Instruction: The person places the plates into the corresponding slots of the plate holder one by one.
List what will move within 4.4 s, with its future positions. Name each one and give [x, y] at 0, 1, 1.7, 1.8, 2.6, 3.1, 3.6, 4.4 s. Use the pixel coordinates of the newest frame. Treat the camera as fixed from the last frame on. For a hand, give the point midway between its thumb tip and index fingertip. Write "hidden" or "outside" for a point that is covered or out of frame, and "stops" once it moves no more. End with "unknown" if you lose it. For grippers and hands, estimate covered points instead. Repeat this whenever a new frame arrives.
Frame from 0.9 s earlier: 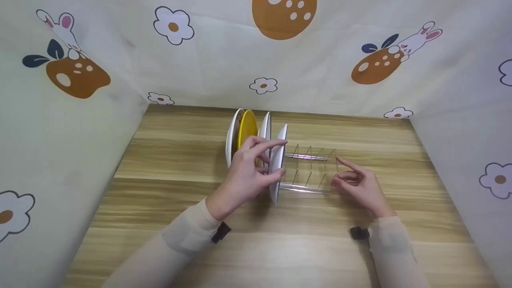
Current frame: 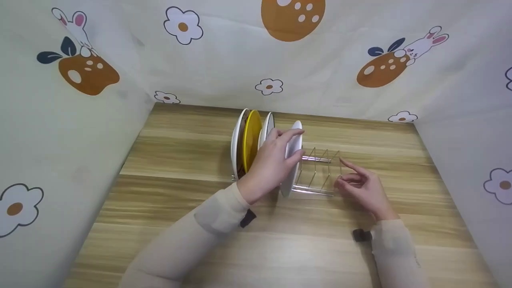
white plate with dark blue rim: [292, 158] [293, 150] [289, 151] [285, 150] stops
left hand: [300, 143] [293, 139] [296, 145] [294, 145] [227, 144] [229, 160] [233, 160] [233, 153]
right hand: [336, 174] [336, 174] [336, 174] [336, 174] [336, 174] [344, 159] [334, 153] [338, 166]

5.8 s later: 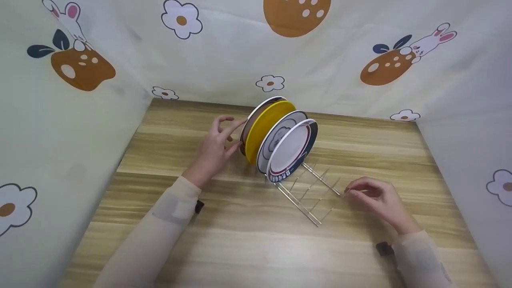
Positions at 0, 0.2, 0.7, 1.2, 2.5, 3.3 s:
metal wire plate rack: [296, 181] [295, 182] [294, 183] [291, 184] [287, 187] [285, 187]
left hand: [242, 133] [243, 130] [245, 125] [246, 121] [252, 121] [256, 120]
right hand: [347, 193] [346, 197] [341, 203] [335, 210] [315, 229] [305, 233]

